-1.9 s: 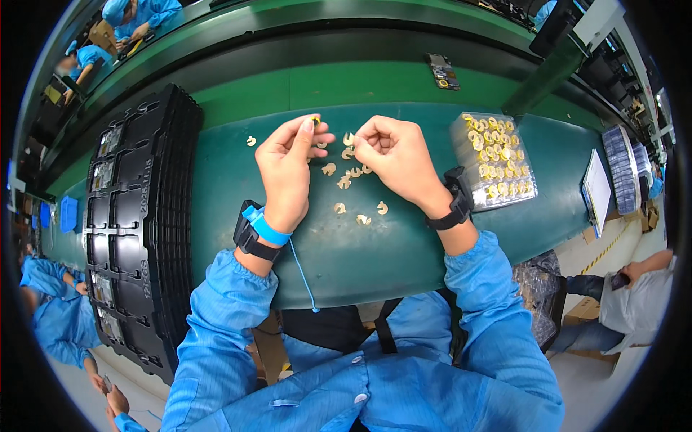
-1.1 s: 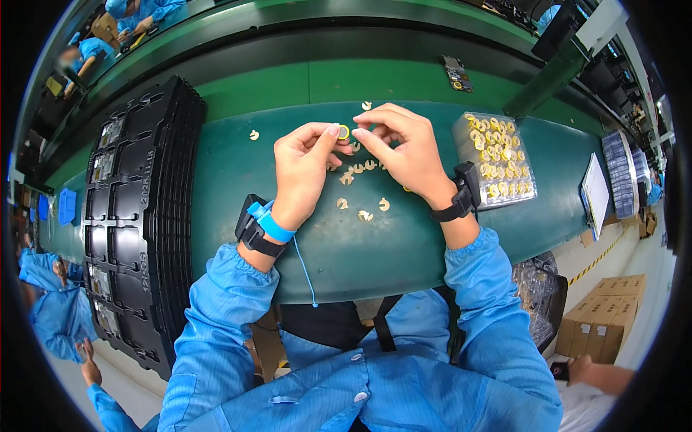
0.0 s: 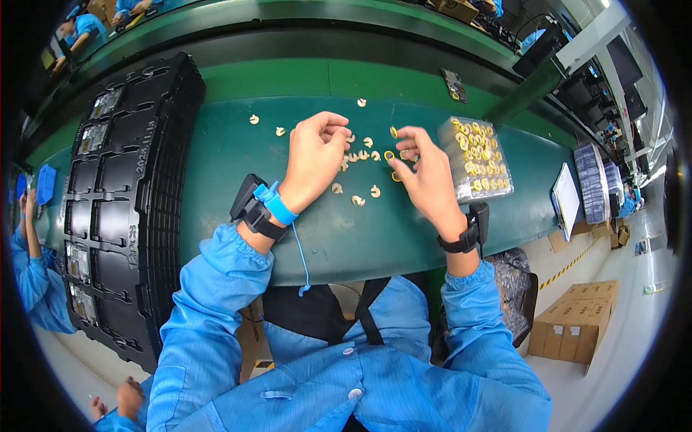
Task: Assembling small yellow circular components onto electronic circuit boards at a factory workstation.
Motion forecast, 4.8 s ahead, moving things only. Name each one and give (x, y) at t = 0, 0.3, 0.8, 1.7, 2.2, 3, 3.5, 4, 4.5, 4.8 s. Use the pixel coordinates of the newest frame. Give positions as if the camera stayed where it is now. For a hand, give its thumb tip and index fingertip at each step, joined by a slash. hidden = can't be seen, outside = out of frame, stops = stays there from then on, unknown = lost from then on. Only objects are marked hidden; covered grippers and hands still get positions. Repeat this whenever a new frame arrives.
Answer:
yellow-rimmed round component: (395, 132) (345, 89) (369, 97) (372, 92) (371, 91) (415, 61) (370, 103) (350, 124) stops
black circuit board: (78, 261) (78, 261) (78, 261) (79, 263) (65, 269) (374, 85) (363, 90) (365, 101) stops
left hand: (344, 131)/(348, 126) (329, 131)/(334, 123) (63, 45)/(147, 5) (75, 274)/(78, 238) (64, 272)/(54, 267) (352, 105)/(359, 102) (332, 116)/(340, 108) (340, 121)/(347, 109) stops
right hand: (395, 164)/(403, 138) (346, 119)/(357, 96) (366, 119)/(376, 101) (367, 118)/(377, 96) (365, 120)/(377, 93) (381, 93)/(414, 69) (379, 107)/(378, 104) (360, 125)/(359, 128) stops

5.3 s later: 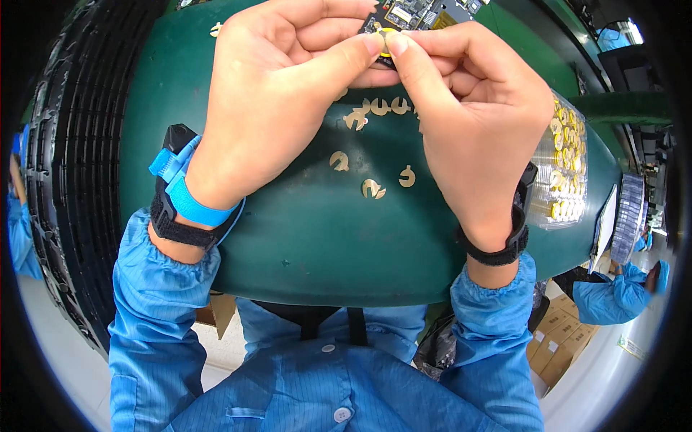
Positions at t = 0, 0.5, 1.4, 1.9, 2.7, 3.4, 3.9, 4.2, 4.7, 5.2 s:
yellow-rimmed round component: (386, 42) (384, 45) (349, 17) (441, 4) (526, 41) stops
yellow-rimmed round component: (455, 122) (455, 122) (455, 122) (455, 122) (432, 64) (398, 1) outside (361, 10) (376, 9) outside
black circuit board: (416, 16) (402, 33) outside outside (557, 43) stops
left hand: (371, 42)/(376, 11) (364, 36)/(371, 11) (351, 33)/(352, 11) (354, 34)/(360, 32) (385, 46)/(393, 50) (368, 20)/(371, 24) (296, 7)/(311, 5) (294, 26)/(308, 23) (353, 24)/(361, 34) (361, 26)/(362, 19)
right hand: (406, 50)/(410, 47) (408, 56)/(407, 46) (427, 35)/(435, 26) (470, 5)/(475, 7) (396, 43)/(393, 35) (391, 34)/(389, 36) (366, 27)/(379, 35) (333, 41)/(345, 39) (391, 37)/(389, 19) (404, 20)/(398, 24)

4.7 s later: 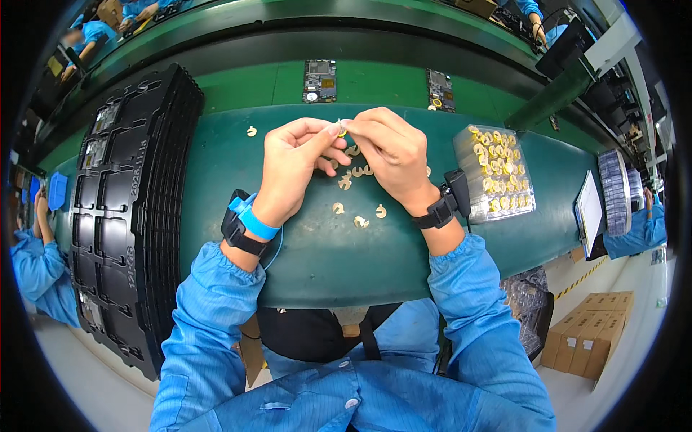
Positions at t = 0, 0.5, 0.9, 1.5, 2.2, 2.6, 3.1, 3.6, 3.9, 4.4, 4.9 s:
yellow-rimmed round component: (341, 131) (357, 114) (352, 47) (384, 69) (379, 86) (339, 133) (343, 129) (344, 130) (343, 129) (339, 127) (334, 121)
black circuit board: (320, 81) (320, 81) (340, 77) (345, 90) (345, 98) (371, 103) (367, 106) (363, 108) (361, 109) (355, 113) (344, 116)
left hand: (334, 130)/(340, 133) (339, 129)/(340, 121) (322, 126)/(323, 118) (329, 124)/(343, 120) (319, 126)/(330, 113) (326, 129)/(338, 117) (329, 127)/(343, 115) (336, 131)/(346, 117) (336, 133)/(341, 113) (327, 132)/(333, 109) (321, 128)/(331, 107)
right hand: (355, 133)/(352, 125) (363, 119)/(360, 121) (340, 92)/(358, 54) (349, 107)/(386, 77) (380, 101)/(390, 91) (351, 135)/(352, 139) (351, 134)/(354, 137) (352, 134)/(359, 141) (351, 133)/(358, 142) (348, 136)/(354, 136) (350, 145)/(351, 139)

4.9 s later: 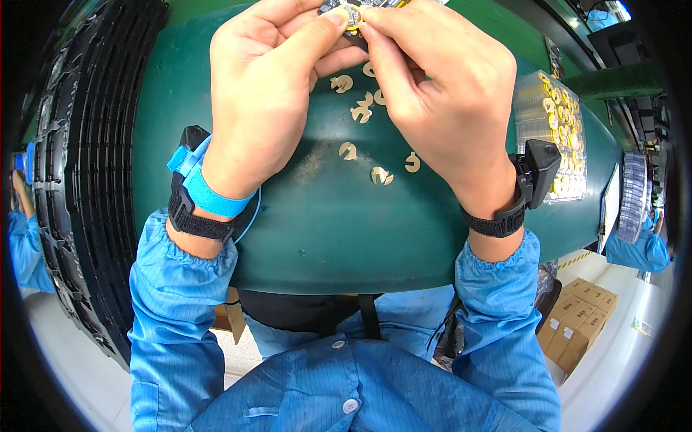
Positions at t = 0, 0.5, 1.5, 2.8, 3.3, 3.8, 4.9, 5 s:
yellow-rimmed round component: (350, 17) (348, 14) (339, 24) (489, 20) stops
yellow-rimmed round component: hidden hidden hidden (470, 104) (378, 29) (369, 33) (374, 38) (382, 39)
black circuit board: (368, 9) (365, 9) outside (495, 8) stops
left hand: (329, 17)/outside (334, 16)/outside (327, 16)/outside (358, 38)/(362, 23) (371, 23)/(389, 51) (359, 32)/(366, 40) (370, 37)/(374, 39) (381, 38)/(386, 43)
right hand: (378, 49)/(384, 38) (379, 31)/(380, 10) (361, 32)/(350, 9) (473, 98)/(478, 86) (397, 42)/(399, 25) (391, 41)/(391, 31) (383, 56)/(383, 54) (387, 54)/(385, 50)

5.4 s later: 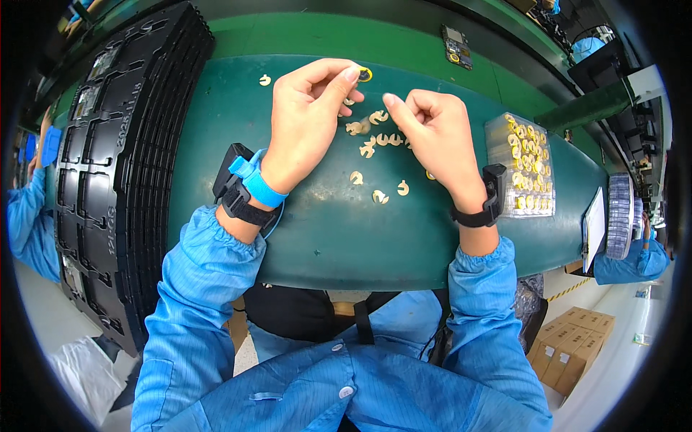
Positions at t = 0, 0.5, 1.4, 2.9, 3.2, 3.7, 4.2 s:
yellow-rimmed round component: (363, 75) (377, 92) (413, 44) (458, 34) (471, 47) (417, 74) (383, 87)
black circuit board: (85, 102) (85, 102) (85, 102) (403, 47) (423, 64) (401, 58) (410, 75)
left hand: (355, 72)/(363, 72) (371, 88)/(377, 97) (151, 38)/(161, 28) (396, 34)/(389, 22) (372, 73)/(383, 75) (360, 76)/(369, 67) (369, 84)/(380, 73)
right hand: (392, 115)/(401, 121) (396, 106)/(394, 94) (402, 89)/(420, 51) (420, 78)/(458, 45) (431, 76)/(470, 57) (436, 77)/(431, 73) (396, 95)/(392, 94)

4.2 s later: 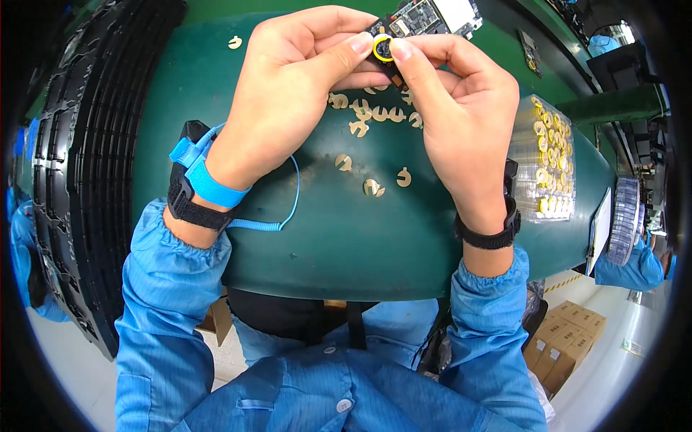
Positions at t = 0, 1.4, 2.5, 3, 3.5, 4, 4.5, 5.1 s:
yellow-rimmed round component: (384, 48) (388, 45) hidden outside stops
yellow-rimmed round component: (440, 159) (440, 159) (440, 159) (440, 159) (390, 46) (381, 32) (372, 38) (384, 43)
black circuit board: (424, 26) (428, 36) outside outside stops
left hand: (365, 39)/(381, 28) (373, 44)/(381, 23) (349, 34)/(346, 23) (334, 33)/(342, 23) (384, 55)/(400, 54) (371, 42)/(386, 25) (365, 38)/(370, 26) (372, 53)/(380, 50)
right hand: (401, 54)/(396, 54) (402, 55)/(408, 45) (395, 27)/(398, 45) (442, 145)/(455, 128) (398, 58)/(404, 51) (391, 59)/(393, 44) (391, 60)/(395, 52) (382, 70)/(390, 64)

